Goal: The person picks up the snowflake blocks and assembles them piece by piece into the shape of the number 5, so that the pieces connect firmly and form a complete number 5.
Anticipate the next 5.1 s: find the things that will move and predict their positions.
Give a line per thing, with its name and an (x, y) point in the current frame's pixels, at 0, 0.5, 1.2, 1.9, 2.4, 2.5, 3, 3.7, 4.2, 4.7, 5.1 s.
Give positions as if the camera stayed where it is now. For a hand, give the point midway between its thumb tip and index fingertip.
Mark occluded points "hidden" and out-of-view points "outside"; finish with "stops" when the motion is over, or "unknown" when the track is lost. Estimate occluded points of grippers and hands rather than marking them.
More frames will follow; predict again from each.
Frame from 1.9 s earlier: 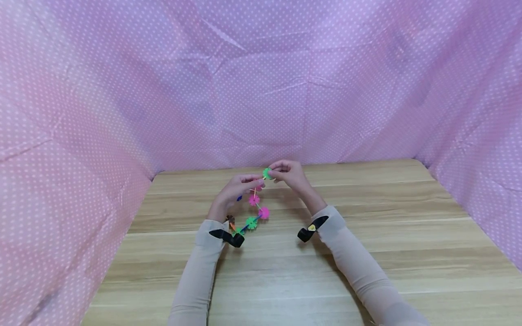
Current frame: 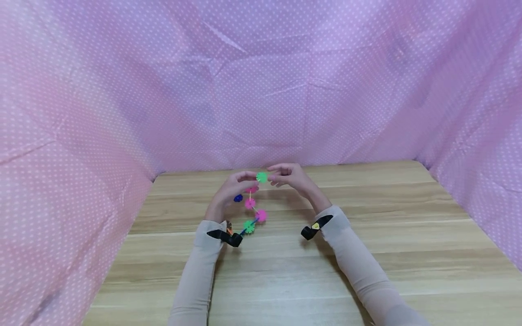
multicolored snowflake block assembly: (250, 204) (241, 204) (239, 202) (241, 204) (243, 204) (243, 205) (244, 206) stops
green snowflake block: (262, 177) (250, 175) (247, 175) (251, 176) (254, 178) stops
green snowflake block: hidden (250, 185) (249, 185) (260, 190) (269, 194) (271, 195) (269, 187) (266, 179) stops
left hand: (256, 180) (245, 178) (243, 178) (249, 177) (253, 177) (253, 178) stops
right hand: (267, 175) (255, 187) (248, 189) (257, 192) (267, 193) (268, 194) (268, 187) (266, 180) stops

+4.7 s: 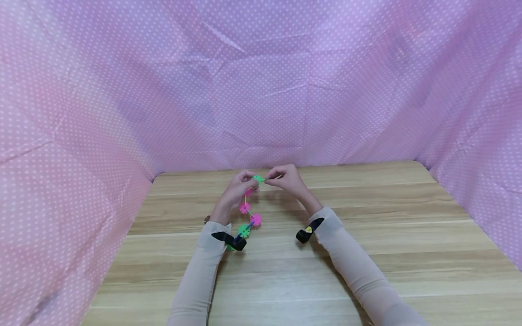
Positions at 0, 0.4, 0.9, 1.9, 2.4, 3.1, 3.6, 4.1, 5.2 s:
green snowflake block: (258, 180) (257, 180) (256, 178) (241, 176) (239, 176) (238, 176) (239, 176) (239, 177) (244, 178)
green snowflake block: (264, 179) (264, 180) (263, 179) (249, 176) (246, 176) (245, 177) (246, 177) (247, 179) (255, 180)
green snowflake block: hidden hidden hidden (241, 190) (241, 190) (240, 189) (243, 191) (253, 193) (264, 179)
left hand: (256, 181) (256, 181) (256, 182) (240, 180) (239, 180) (238, 180) (238, 181) (242, 180) (249, 180)
right hand: (264, 180) (262, 181) (261, 180) (249, 190) (241, 190) (237, 192) (243, 193) (252, 194) (264, 180)

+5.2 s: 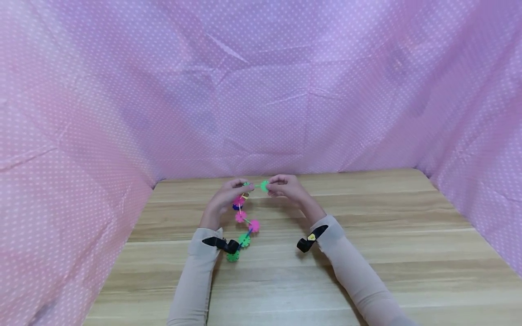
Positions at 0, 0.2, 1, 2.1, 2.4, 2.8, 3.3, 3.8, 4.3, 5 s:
green snowflake block: (245, 184) (246, 185) (248, 184) (253, 183) (251, 184) (245, 186) (237, 190) (236, 189) stops
green snowflake block: (265, 186) (264, 186) (265, 186) (267, 186) (265, 186) (261, 187) (251, 183) (247, 182) stops
left hand: (250, 187) (251, 187) (252, 186) (258, 186) (257, 188) (254, 187) (244, 183) (241, 182) stops
right hand: (265, 186) (265, 187) (265, 186) (268, 186) (265, 186) (261, 187) (258, 192) (248, 199) (242, 198) (243, 202)

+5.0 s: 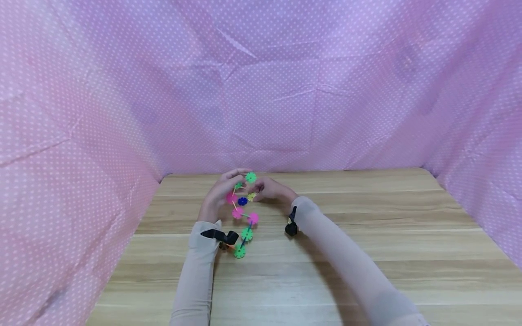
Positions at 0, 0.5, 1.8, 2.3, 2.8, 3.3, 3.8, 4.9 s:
multicolored snowflake block assembly: (237, 213) (241, 214) (247, 216) stops
yellow snowflake block: (252, 197) (259, 197) (266, 181) (262, 180) stops
left hand: (245, 177) (247, 175) (253, 178) (254, 178) (255, 179) (255, 179) (256, 179) (254, 184)
right hand: (248, 197) (256, 198) (266, 180) (263, 180) stops

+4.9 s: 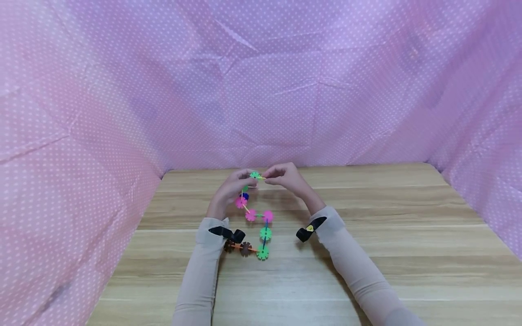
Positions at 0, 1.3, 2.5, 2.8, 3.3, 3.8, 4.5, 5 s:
green snowflake block: (245, 188) (234, 189) (240, 187) (245, 187) stops
green snowflake block: (254, 175) (241, 174) (248, 175) (254, 175) (261, 174) (260, 173) stops
yellow snowflake block: (261, 177) (248, 176) (256, 176) (262, 177) (270, 177) (270, 175) stops
blue snowflake block: (245, 196) (245, 196) (263, 195) (267, 194) (276, 177) (279, 171) (276, 173) (275, 174)
left hand: (255, 180) (242, 177) (251, 177) (256, 178) (264, 175) stops
right hand: (263, 179) (244, 196) (263, 196) (267, 194) (275, 178) (280, 173) (277, 173) (274, 174)

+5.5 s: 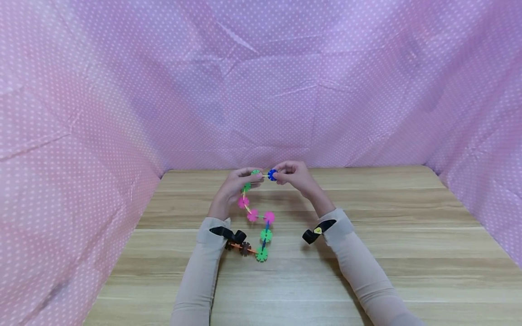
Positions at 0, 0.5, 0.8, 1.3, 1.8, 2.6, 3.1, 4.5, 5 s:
multicolored snowflake block assembly: (253, 216) (253, 216) (253, 215) (252, 215) (254, 216) (255, 218) (261, 213) (272, 206) (274, 208)
green snowflake block: (247, 187) (247, 186) (247, 186) (247, 186) (249, 187) (252, 188) (256, 183) (277, 178) (290, 186)
green snowflake block: hidden hidden hidden hidden hidden hidden (261, 179) (284, 176) (297, 186)
green snowflake block: (255, 174) (255, 173) (255, 174) (256, 173) (257, 174) (261, 176) (267, 174) (290, 173) (305, 185)
yellow snowflake block: (265, 176) (265, 174) (265, 176) (265, 175) (267, 176) (270, 178) (275, 174) (297, 176) (310, 190)
blue snowflake block: (272, 175) (272, 174) (272, 175) (273, 174) (273, 175) (276, 177) (282, 174) (304, 179) (315, 196)
left hand: (259, 174) (259, 174) (259, 174) (259, 174) (261, 175) (263, 177) (241, 190) (240, 212) (243, 200)
right hand: (272, 174) (271, 173) (271, 173) (271, 173) (271, 174) (274, 176) (280, 172) (303, 178) (317, 196)

